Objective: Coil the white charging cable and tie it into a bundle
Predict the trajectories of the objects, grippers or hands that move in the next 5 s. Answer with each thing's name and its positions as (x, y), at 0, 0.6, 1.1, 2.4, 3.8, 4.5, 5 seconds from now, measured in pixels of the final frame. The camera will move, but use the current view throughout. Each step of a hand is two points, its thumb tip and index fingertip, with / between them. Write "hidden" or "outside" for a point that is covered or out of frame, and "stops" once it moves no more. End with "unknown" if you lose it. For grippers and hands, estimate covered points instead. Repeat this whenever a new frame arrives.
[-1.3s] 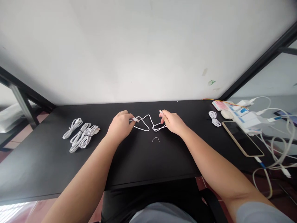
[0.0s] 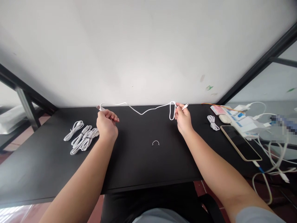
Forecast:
white charging cable: (143, 113) (143, 122) (145, 121) (149, 121) (154, 118) (155, 116) (150, 105)
left hand: (109, 111)/(107, 118) (110, 112)/(108, 118) (122, 114)/(119, 117) (139, 114)/(139, 122) (137, 128)/(130, 132) (133, 130)/(132, 129) (140, 117)/(129, 124)
right hand: (177, 106)/(176, 105) (179, 106)/(174, 107) (175, 107)/(170, 109) (166, 110)/(161, 114) (170, 108)/(167, 116) (175, 105)/(174, 112) (161, 115)/(156, 120)

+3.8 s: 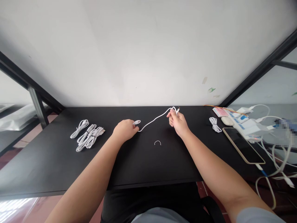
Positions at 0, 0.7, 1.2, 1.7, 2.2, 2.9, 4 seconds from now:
white charging cable: (155, 118) (157, 116) (152, 106) (149, 115) (145, 117) (135, 126) (146, 120)
left hand: (139, 128)/(133, 131) (135, 130)/(135, 129) (142, 116)/(132, 123) (139, 112)/(142, 116) (138, 112)/(141, 116) (139, 115)/(135, 114) (156, 127)/(143, 126)
right hand: (172, 109)/(169, 117) (177, 106)/(176, 113) (163, 115)/(158, 120) (150, 143)/(148, 144) (147, 151)/(145, 150) (150, 144)/(153, 142) (153, 125)/(156, 129)

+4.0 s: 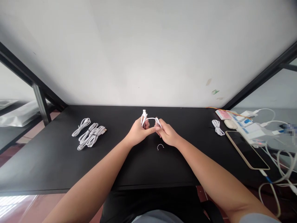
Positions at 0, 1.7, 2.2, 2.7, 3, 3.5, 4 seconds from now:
white charging cable: (148, 120) hidden (139, 119) (136, 116) (136, 114) (150, 123) (165, 117)
thin twist tie: (161, 146) (159, 144) (158, 134) (157, 129) stops
right hand: (155, 126)/(158, 129) (158, 144)/(161, 144) (160, 141)/(161, 136) (159, 135)/(159, 136) (161, 126)/(162, 126) (143, 123)/(146, 121) (168, 111)/(167, 115)

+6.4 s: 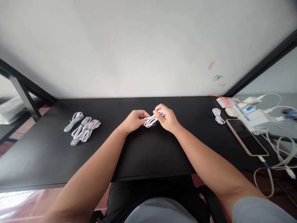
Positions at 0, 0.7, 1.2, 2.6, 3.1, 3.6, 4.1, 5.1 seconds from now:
white charging cable: (154, 119) (160, 111) (155, 116) (154, 120) (154, 119) (153, 117) (152, 116) (150, 111)
left hand: (153, 121)/(151, 121) (149, 114)/(149, 111) (153, 114)/(152, 109) (154, 117)/(158, 124) (154, 115)/(152, 123) (152, 116)/(151, 122) (153, 115)/(151, 119) (148, 110)/(149, 119)
right hand: (154, 112)/(156, 114) (161, 104)/(164, 108) (153, 112)/(153, 110) (152, 114)/(154, 117) (152, 112)/(153, 116) (150, 120)/(149, 115) (151, 119)/(148, 114) (153, 113)/(156, 112)

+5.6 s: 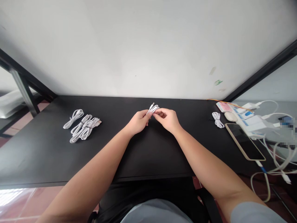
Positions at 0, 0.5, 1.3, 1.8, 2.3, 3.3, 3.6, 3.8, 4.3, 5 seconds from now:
left hand: (153, 112)/(150, 119) (154, 115)/(153, 119) (155, 117)/(146, 124) (153, 112)/(148, 123) (153, 110)/(148, 123) (151, 108)/(153, 119) (151, 109)/(151, 116) (150, 109)/(148, 113) (152, 110)/(153, 112) (151, 110)/(153, 113)
right hand: (153, 115)/(153, 114) (154, 117)/(155, 117) (155, 117)/(155, 118) (153, 116)/(155, 118) (152, 117)/(154, 120) (152, 116)/(151, 113) (152, 116)/(151, 113) (151, 116)/(150, 115) stops

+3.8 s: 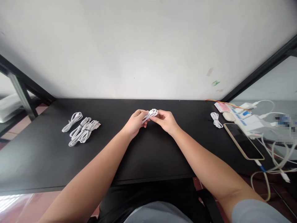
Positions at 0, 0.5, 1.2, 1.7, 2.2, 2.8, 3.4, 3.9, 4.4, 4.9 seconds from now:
left hand: (149, 111)/(148, 115) (151, 111)/(152, 114) (150, 112)/(153, 114) (149, 111)/(151, 112) (148, 109)/(150, 112) (150, 111)/(152, 113) (151, 111)/(153, 113) (155, 116)/(152, 115) stops

